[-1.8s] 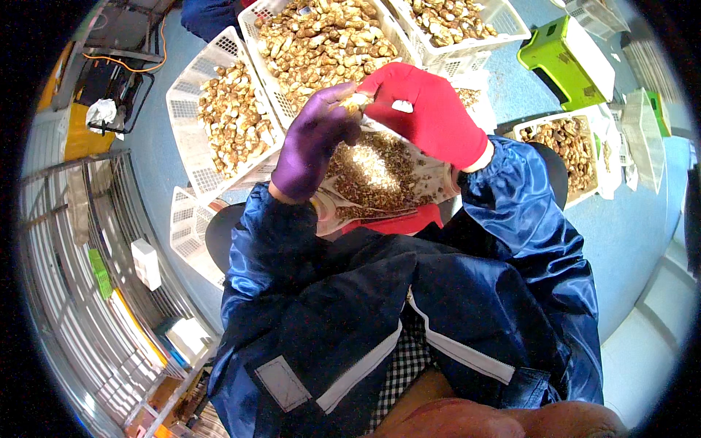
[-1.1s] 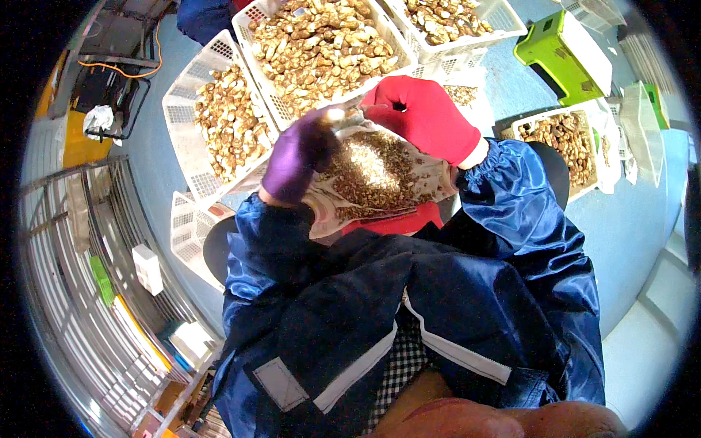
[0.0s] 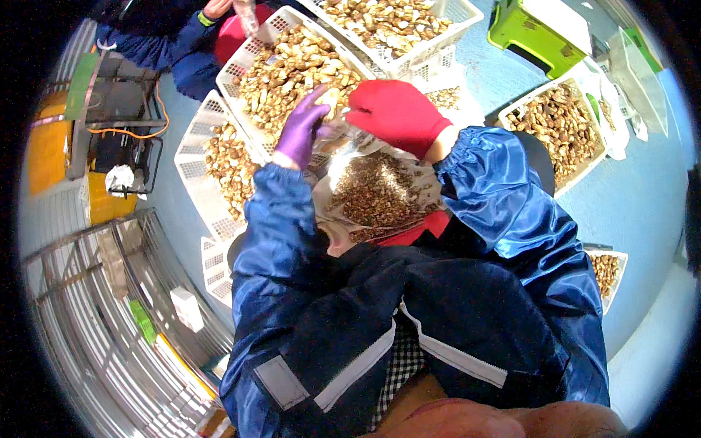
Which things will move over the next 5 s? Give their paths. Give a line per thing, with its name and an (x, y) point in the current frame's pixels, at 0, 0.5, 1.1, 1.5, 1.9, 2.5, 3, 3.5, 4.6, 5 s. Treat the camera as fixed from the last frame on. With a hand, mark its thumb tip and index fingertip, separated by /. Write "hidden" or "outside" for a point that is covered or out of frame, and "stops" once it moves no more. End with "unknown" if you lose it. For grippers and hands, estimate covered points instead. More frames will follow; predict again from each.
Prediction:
small thin-bladed knife: hidden (331, 127) (334, 129) (330, 134) (325, 141) (323, 140) (324, 134) (315, 135) (319, 135) (321, 122)
brown and white mushroom: (328, 104) (314, 147) (311, 151) (313, 151) (313, 151) (303, 159) (306, 154) (308, 147) (301, 159) (289, 157)
left hand: (328, 107)/(330, 93) (318, 159)/(319, 125) (321, 165)/(318, 126) (316, 166)/(314, 127) (306, 166)/(313, 130) (303, 175)/(301, 134) (307, 171)/(306, 140) (296, 159)/(306, 130) (282, 154)/(308, 145) (270, 163)/(289, 154)
right hand: (354, 120)/(359, 111) (332, 140)/(334, 131) (336, 146)/(343, 138) (337, 148)/(345, 140) (336, 154)/(338, 145) (326, 150)/(327, 148) (325, 147)/(326, 144) (320, 151)/(323, 144) (319, 145)/(325, 140) (327, 134)/(342, 133)

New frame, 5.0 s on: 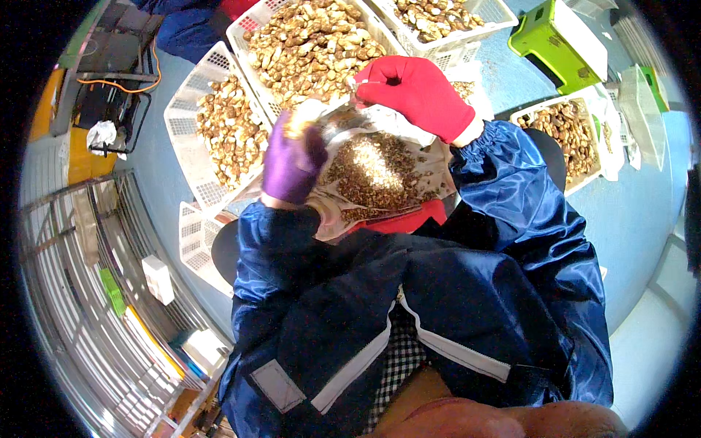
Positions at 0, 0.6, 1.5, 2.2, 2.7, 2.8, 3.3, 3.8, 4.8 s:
small thin-bladed knife: (358, 83) (362, 96) (369, 114) (355, 97) (358, 95) (355, 100) (346, 104) (349, 110) hidden
left hand: (281, 122)/(304, 115) (357, 61)/(352, 48) (343, 123)/(350, 112) (339, 121)/(335, 103) (330, 122)/(336, 95) (330, 121)/(335, 94) (331, 110)/(339, 92) (330, 118)/(348, 102) (224, 124)/(236, 118)
right hand: (364, 97)/(378, 99) (433, 49)/(433, 47) (360, 124)/(354, 108) (356, 105)/(364, 105) (358, 107)/(347, 102) (355, 113)/(346, 104) (355, 113)/(349, 102) (350, 115)/(353, 107) (381, 159)/(370, 145)

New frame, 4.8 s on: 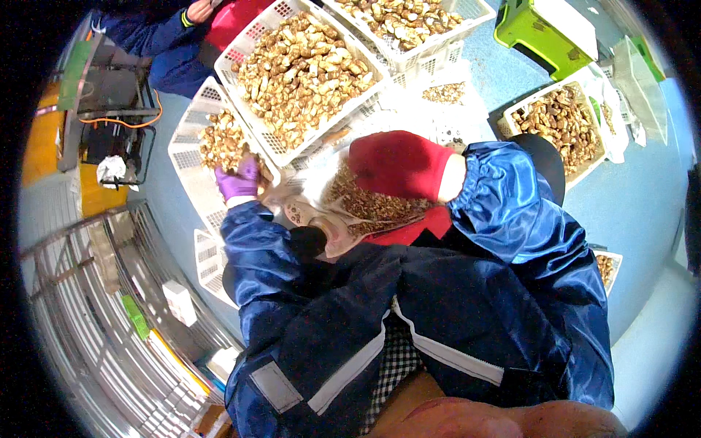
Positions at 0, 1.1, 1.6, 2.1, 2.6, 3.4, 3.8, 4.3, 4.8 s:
small thin-bladed knife: hidden hidden (328, 133) (317, 143) (317, 141) (318, 134) (321, 130) (334, 123) hidden
brown and white mushroom: hidden (321, 142) (313, 150) (313, 148) (295, 161) (311, 142) (318, 144) (288, 146) hidden
left hand: (224, 158)/(235, 150) (327, 150)/(324, 120) (317, 156)/(315, 128) (300, 154)/(310, 119) (296, 166)/(279, 132) (320, 156)/(322, 149) (320, 156)/(326, 156) (273, 138)/(306, 137) (340, 90)/(340, 80)
right hand: (364, 182)/(352, 170) (341, 150)/(329, 137) (333, 143)/(343, 139) (327, 157)/(320, 142) (321, 151)/(314, 150) (328, 146)/(330, 140) (333, 139)/(344, 135) (339, 130)/(343, 128) (354, 209)/(354, 200)

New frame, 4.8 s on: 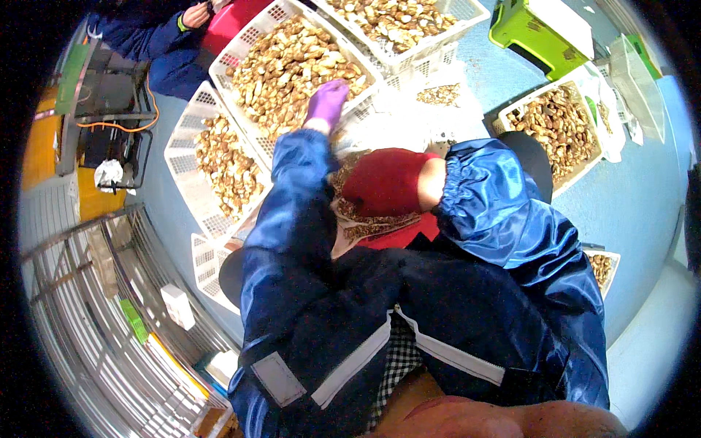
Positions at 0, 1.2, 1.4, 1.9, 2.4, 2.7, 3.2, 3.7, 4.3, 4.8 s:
small thin-bladed knife: hidden (330, 127) (339, 116) (356, 116) (353, 115) (351, 114) (348, 113) (336, 125) (333, 127) (340, 127)
brown and white mushroom: hidden hidden hidden hidden hidden hidden (321, 118) (316, 141) (319, 141) (329, 143)
left hand: (346, 90)/(347, 80) (329, 148)/(320, 117) (323, 143)/(310, 114) (308, 148)/(306, 124) (322, 101)/(316, 86) (333, 92)/(329, 81) (322, 128)/(323, 101) (317, 154)/(318, 115) (324, 156)/(323, 114) (326, 165)/(330, 120)
right hand: (356, 207)/(356, 200) (339, 136)/(337, 124) (340, 125)/(345, 124) (356, 135)/(368, 133) (365, 164)/(362, 148) (364, 155)/(360, 143) (355, 127)/(353, 113) (349, 142)/(341, 127) (346, 147)/(350, 136) (353, 136)/(358, 135)

